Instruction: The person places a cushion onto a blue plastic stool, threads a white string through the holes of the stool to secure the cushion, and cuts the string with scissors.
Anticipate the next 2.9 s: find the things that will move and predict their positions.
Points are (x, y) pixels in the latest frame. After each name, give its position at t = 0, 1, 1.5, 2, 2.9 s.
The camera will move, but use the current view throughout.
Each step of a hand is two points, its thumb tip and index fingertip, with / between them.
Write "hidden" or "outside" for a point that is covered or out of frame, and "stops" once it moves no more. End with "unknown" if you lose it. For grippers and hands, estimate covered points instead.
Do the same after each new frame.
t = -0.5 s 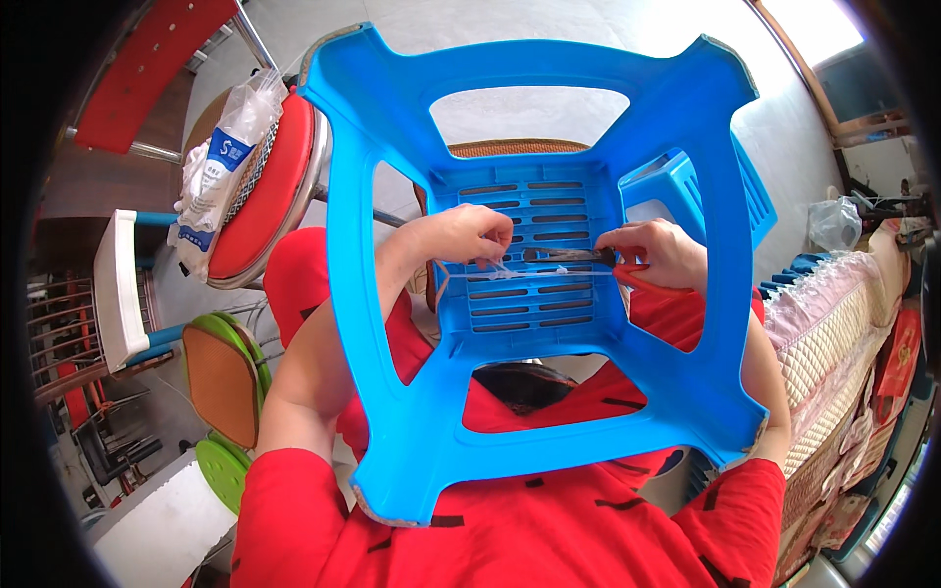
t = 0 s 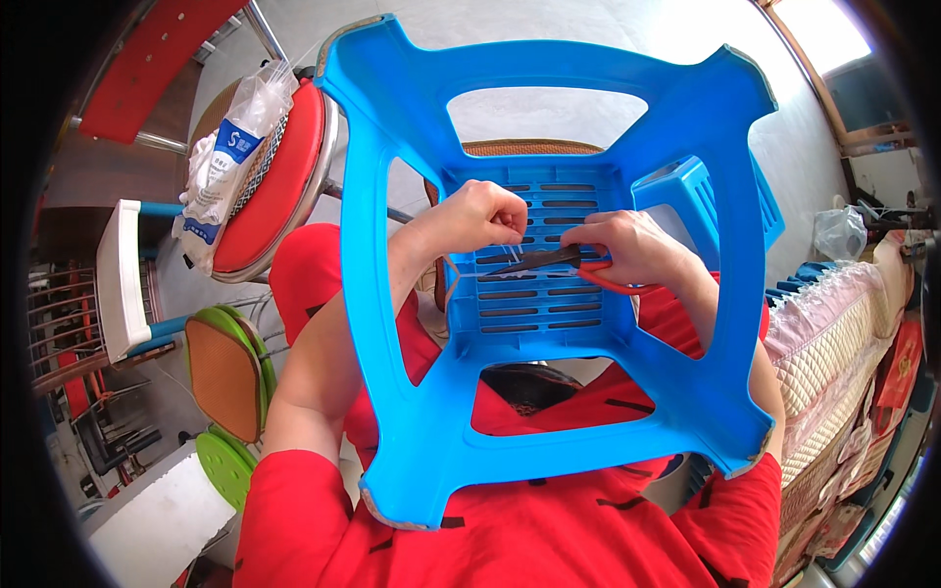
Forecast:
blue plastic stool: (538, 268) (539, 268) (536, 267) (533, 261) (535, 245)
red-handled scissors: (573, 257) (605, 213) (562, 238) (553, 227) (573, 240)
white string: (512, 259) (514, 273) (516, 272) (524, 263) (513, 234)
left hand: (516, 242)/(514, 237) (514, 258)/(510, 256) (522, 254)/(520, 251) (529, 238)/(531, 233) (515, 203)/(517, 203)
right hand: (588, 269)/(569, 245) (606, 237)/(601, 207) (563, 255)/(561, 229) (557, 244)/(556, 225) (583, 258)/(565, 228)

